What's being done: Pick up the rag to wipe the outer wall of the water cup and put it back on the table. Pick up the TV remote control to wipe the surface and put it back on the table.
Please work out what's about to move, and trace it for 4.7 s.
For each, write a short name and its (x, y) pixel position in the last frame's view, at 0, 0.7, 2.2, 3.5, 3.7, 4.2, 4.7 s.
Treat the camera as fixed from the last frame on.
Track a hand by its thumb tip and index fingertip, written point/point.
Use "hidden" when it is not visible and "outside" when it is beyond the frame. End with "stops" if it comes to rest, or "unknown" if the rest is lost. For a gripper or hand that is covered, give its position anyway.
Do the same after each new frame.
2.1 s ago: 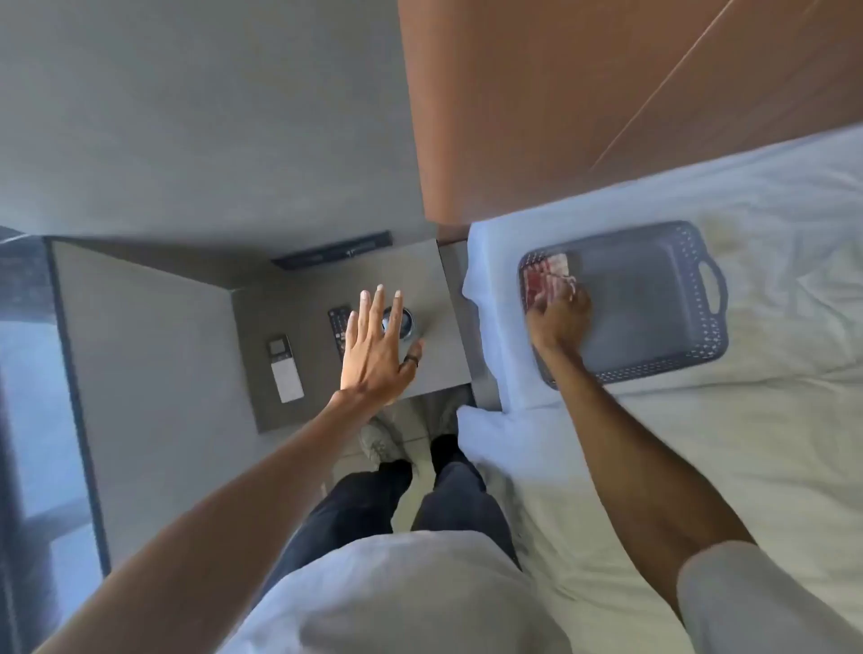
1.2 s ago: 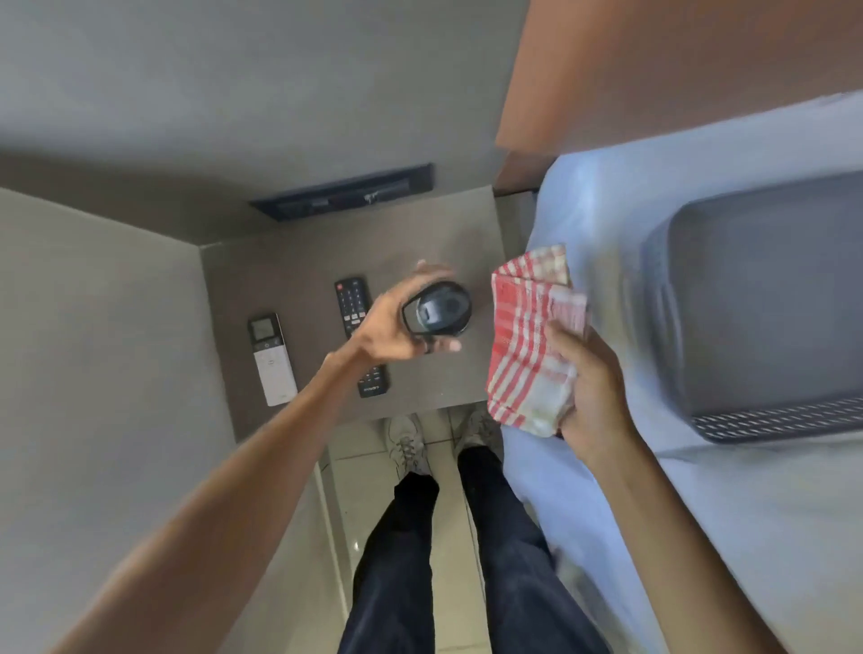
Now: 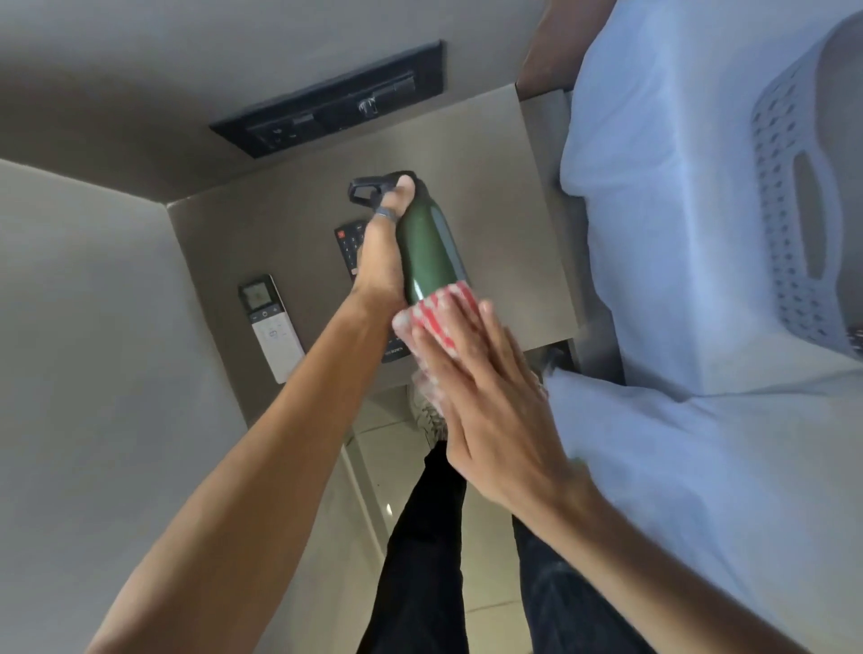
red and white checkered rag: (438, 317) (483, 291) (430, 216) (554, 384) (529, 394) (437, 363) (330, 341)
green water bottle with black lid: (430, 256) (438, 280) (472, 327) (480, 232) stops
black TV remote control: (353, 256) (353, 256) (353, 256) (353, 256) (353, 256) (302, 324) (208, 384)
left hand: (423, 190)/(442, 234) (400, 169)/(453, 209) (414, 199)/(462, 219) (472, 274)/(388, 202) (421, 307)/(338, 297) (392, 337)/(349, 323) (360, 392)/(345, 363)
right hand: (451, 385)/(429, 314) (465, 259)/(440, 232) (443, 196)/(443, 208) (567, 327)/(514, 349) (544, 333)/(492, 359) (425, 333)/(416, 328) (367, 362)/(321, 357)

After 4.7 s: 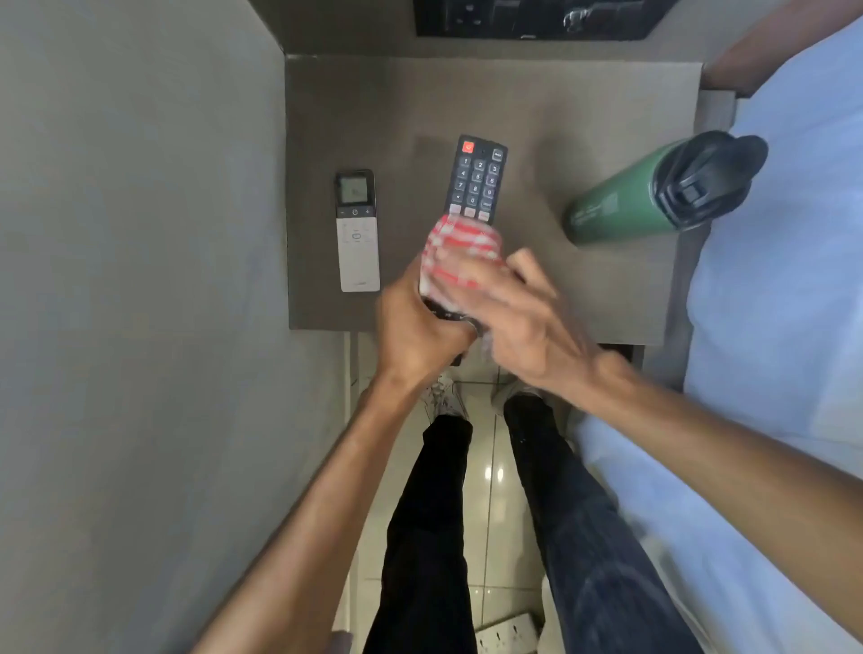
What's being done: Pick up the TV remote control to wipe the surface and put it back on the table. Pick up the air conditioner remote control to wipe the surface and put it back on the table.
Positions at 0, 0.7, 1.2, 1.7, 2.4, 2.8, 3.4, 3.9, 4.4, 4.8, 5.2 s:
red and white checkered rag: (458, 253) (447, 308) (453, 290) (481, 284) (483, 274) (568, 313) (547, 298) (494, 252) (317, 212) (447, 266) (379, 203)
black TV remote control: (469, 213) (451, 270) (466, 246) (470, 277) (489, 268) (496, 219) (471, 157) stops
white air conditioner remote control: (356, 231) (356, 231) (356, 231) (356, 231) (356, 231) (356, 231) (356, 231) (358, 227) (370, 251) (387, 283) (366, 272)
left hand: (466, 319)/(460, 283) (447, 370)/(451, 325) (456, 353)/(456, 312) (469, 367)/(468, 329) (471, 351)/(468, 312) (509, 276)/(458, 237) (450, 245)/(384, 221) (383, 241)/(337, 233) (397, 297)/(377, 290) (414, 318)/(386, 275) (405, 293)/(370, 267)
right hand: (487, 289)/(443, 267) (484, 333)/(419, 322) (504, 316)/(431, 290) (526, 316)/(452, 285) (514, 327)/(450, 297) (562, 297)/(531, 287) (544, 293)/(530, 287) (493, 263)/(480, 228) (356, 270)/(318, 200) (336, 156)/(383, 202) (368, 161)/(355, 197)

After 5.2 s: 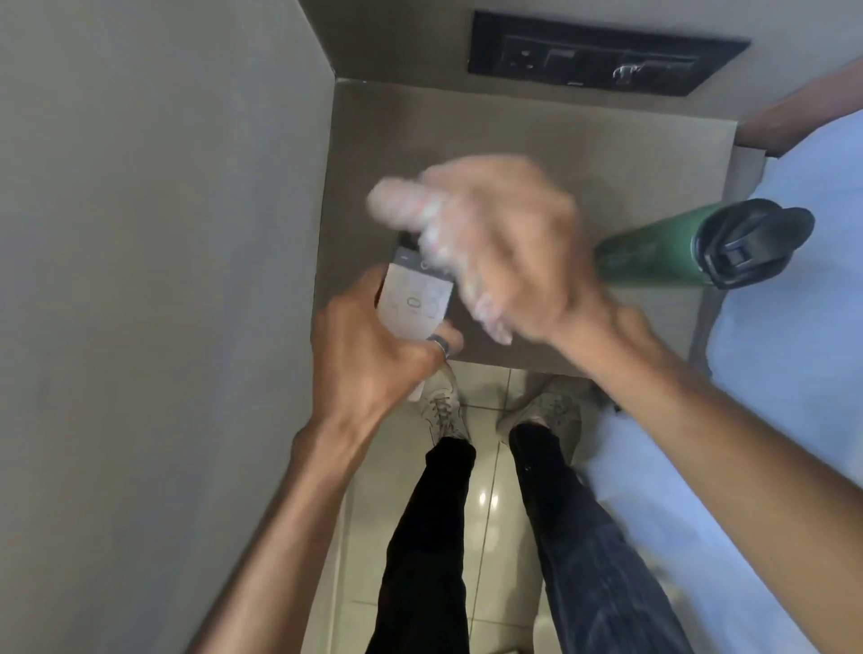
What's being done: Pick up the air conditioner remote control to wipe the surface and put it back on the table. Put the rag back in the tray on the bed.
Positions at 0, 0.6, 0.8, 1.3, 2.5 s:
red and white checkered rag: (442, 236) (453, 242) (467, 228) (516, 253) outside
white air conditioner remote control: (414, 299) (461, 315) (464, 314) (400, 284) (656, 300)
left hand: (451, 323)/(418, 294) (489, 350)/(472, 333) (494, 350)/(473, 326) (432, 313)/(406, 286) outside
right hand: (440, 196)/(417, 226) (474, 277)/(438, 242) (479, 273)/(445, 255) (564, 156)/(524, 198) outside

